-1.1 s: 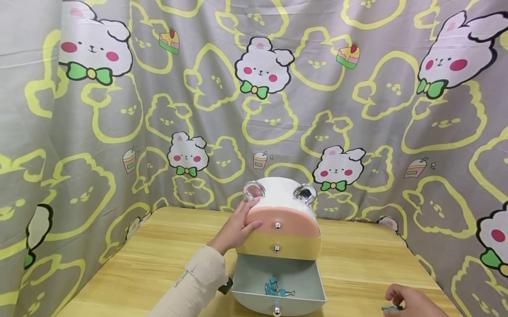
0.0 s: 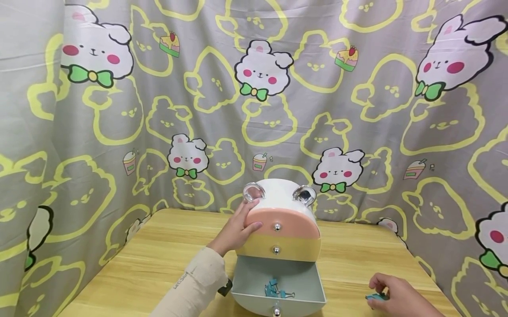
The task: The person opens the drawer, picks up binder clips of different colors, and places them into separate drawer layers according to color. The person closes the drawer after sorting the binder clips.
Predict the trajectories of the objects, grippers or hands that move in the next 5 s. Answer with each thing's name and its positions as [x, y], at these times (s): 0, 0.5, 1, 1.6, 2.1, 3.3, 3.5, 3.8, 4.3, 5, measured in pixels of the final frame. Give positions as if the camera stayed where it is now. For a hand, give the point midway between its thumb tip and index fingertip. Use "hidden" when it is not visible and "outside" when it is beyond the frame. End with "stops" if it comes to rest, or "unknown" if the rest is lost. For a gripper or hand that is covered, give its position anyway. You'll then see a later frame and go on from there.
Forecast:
large teal binder clip: [377, 297] [369, 293] [364, 289] [356, 281] [346, 278] [324, 275] [318, 273] [313, 271] [308, 270] [285, 282]
left hand: [261, 213] [261, 213] [261, 213] [261, 213] [261, 213] [258, 214] [258, 214] [258, 214] [255, 215] [237, 235]
right hand: [370, 299] [365, 296] [360, 292] [349, 284] [340, 281] [316, 276] [311, 275] [305, 274] [301, 274] [319, 258]

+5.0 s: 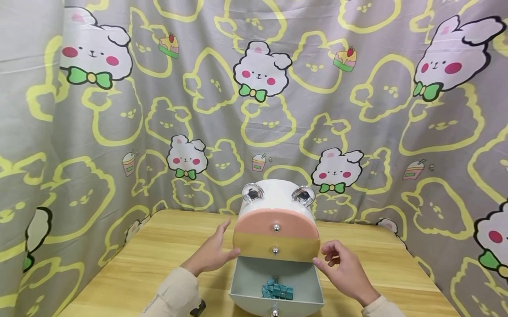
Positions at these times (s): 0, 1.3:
pale green drawer with silver knob: [276, 292] [276, 278]
left hand: [236, 236] [238, 261]
right hand: [318, 258] [314, 269]

